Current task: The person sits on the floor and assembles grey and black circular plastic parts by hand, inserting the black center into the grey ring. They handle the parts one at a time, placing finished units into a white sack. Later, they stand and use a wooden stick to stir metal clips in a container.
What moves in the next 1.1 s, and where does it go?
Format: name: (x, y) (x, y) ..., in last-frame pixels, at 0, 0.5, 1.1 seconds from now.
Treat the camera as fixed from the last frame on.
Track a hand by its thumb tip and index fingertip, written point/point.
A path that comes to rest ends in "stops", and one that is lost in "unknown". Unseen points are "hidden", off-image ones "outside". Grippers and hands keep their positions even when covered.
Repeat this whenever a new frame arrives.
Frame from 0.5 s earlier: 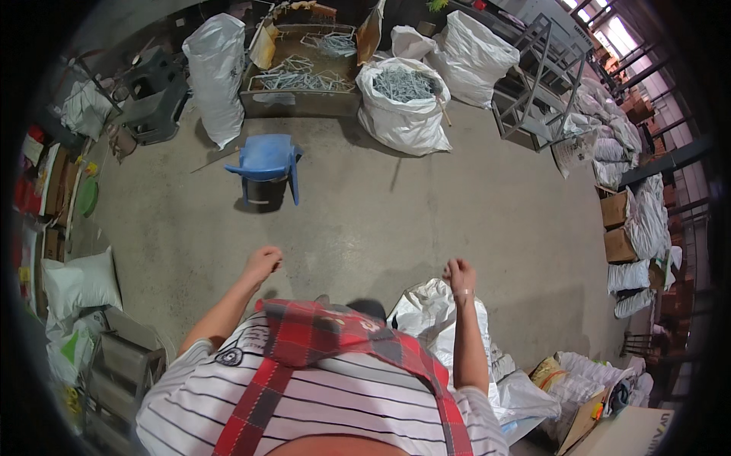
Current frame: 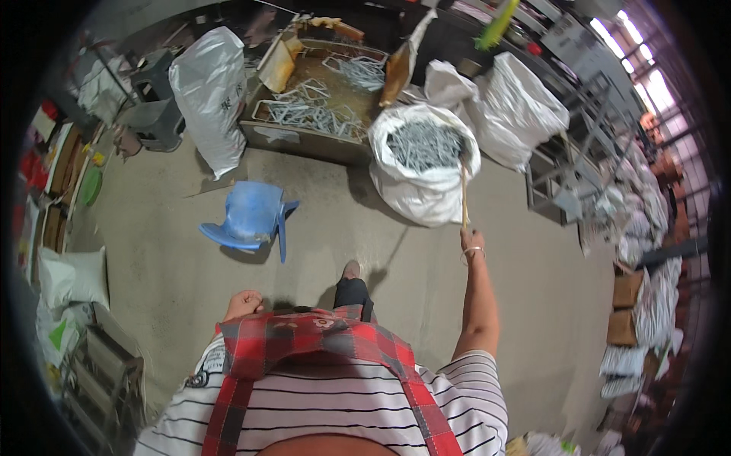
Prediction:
wooden stick: (465, 194) (462, 155) (422, 110)
left hand: (257, 303)/(258, 307) (254, 267)/(249, 269) (305, 189)/(301, 194)
right hand: (455, 229)/(467, 232) (455, 214)/(459, 218) (447, 253)/(450, 259)

